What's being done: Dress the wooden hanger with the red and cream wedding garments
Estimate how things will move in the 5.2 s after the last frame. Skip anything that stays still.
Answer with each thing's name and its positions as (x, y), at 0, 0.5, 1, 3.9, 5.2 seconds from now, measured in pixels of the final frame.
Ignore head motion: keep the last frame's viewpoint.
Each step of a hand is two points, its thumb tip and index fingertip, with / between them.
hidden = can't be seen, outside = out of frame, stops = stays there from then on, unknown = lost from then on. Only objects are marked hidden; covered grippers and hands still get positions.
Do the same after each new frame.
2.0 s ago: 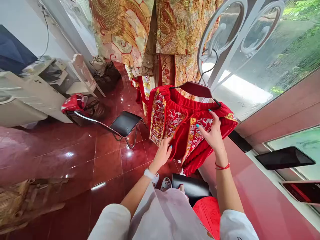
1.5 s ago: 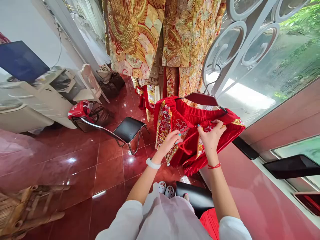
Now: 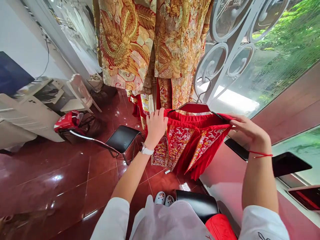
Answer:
red embroidered skirt: (187, 140) (183, 142) (174, 149) (171, 188) (173, 191)
left hand: (164, 117)/(164, 111) (160, 115)/(163, 113) (156, 114)/(162, 112) (175, 185)/(173, 190) (178, 196)/(177, 199)

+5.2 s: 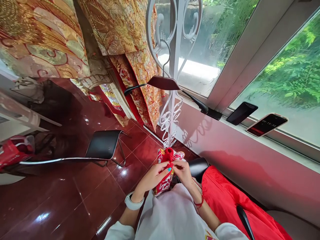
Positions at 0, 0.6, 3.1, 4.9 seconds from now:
red embroidered skirt: (167, 168) (168, 170) (149, 178) (167, 155)

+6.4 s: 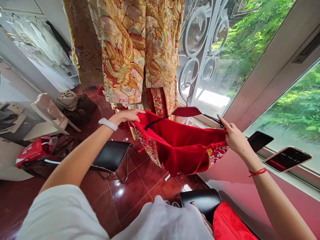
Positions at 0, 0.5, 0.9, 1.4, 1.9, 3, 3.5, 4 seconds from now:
red embroidered skirt: (180, 147) (181, 155) (178, 158) (185, 152) (189, 150) (178, 148) (181, 143) (178, 145)
left hand: (138, 121)/(146, 114) (152, 113)/(158, 110) (166, 118)/(172, 108) (157, 120)/(166, 112) (155, 120)/(165, 112) (158, 120)/(167, 112) (159, 119)/(168, 112) (161, 120)/(168, 108)
right hand: (227, 134)/(218, 117) (224, 137)/(215, 121) (215, 141)/(207, 123) (225, 138)/(223, 128) (235, 126)/(229, 121) (207, 134)/(201, 123) (229, 125)/(222, 113) unknown

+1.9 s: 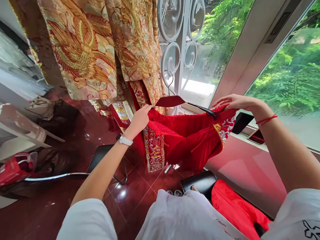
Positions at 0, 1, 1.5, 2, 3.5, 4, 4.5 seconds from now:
red embroidered skirt: (182, 139) (172, 138) (174, 133) (172, 136) stops
left hand: (145, 114)/(154, 105) (148, 114)/(157, 105) (149, 113)/(157, 105) (151, 113)/(156, 101) (153, 125)/(144, 117) (169, 149)/(168, 148) unknown
right hand: (222, 109)/(215, 105) (198, 120)/(190, 110) (216, 109)/(209, 99) unknown

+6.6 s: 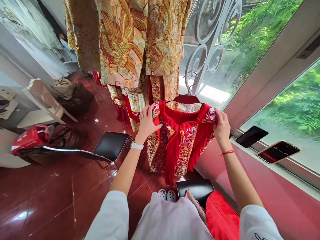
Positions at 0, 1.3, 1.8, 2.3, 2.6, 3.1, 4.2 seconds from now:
red embroidered skirt: (180, 140) (174, 136) (177, 137) stops
left hand: (157, 122)/(153, 106) (138, 113)/(149, 105) (176, 139)/(175, 131) (181, 136)/(180, 135) (181, 143)/(181, 149) (176, 148)/(175, 145) (183, 163)/(181, 177)
right hand: (217, 124)/(217, 110) (215, 126)/(213, 116) (203, 134)/(204, 128) (182, 133)/(179, 130) (183, 135)/(179, 134) (176, 131)/(179, 138) (183, 117)/(183, 120)

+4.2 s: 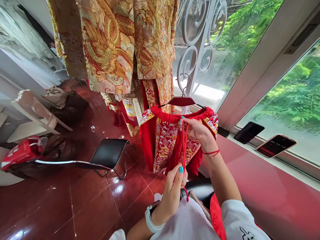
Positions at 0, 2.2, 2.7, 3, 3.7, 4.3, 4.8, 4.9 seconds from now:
left hand: (181, 167)/(181, 182) (168, 127)/(169, 128) (169, 103)/(165, 107) (165, 118)/(166, 117) (180, 141)/(177, 151) (185, 128)/(181, 139) (185, 131)/(179, 141) (186, 133)/(179, 142)
right hand: (179, 118)/(180, 122) (172, 124)/(179, 125) (171, 123)/(177, 123) unknown

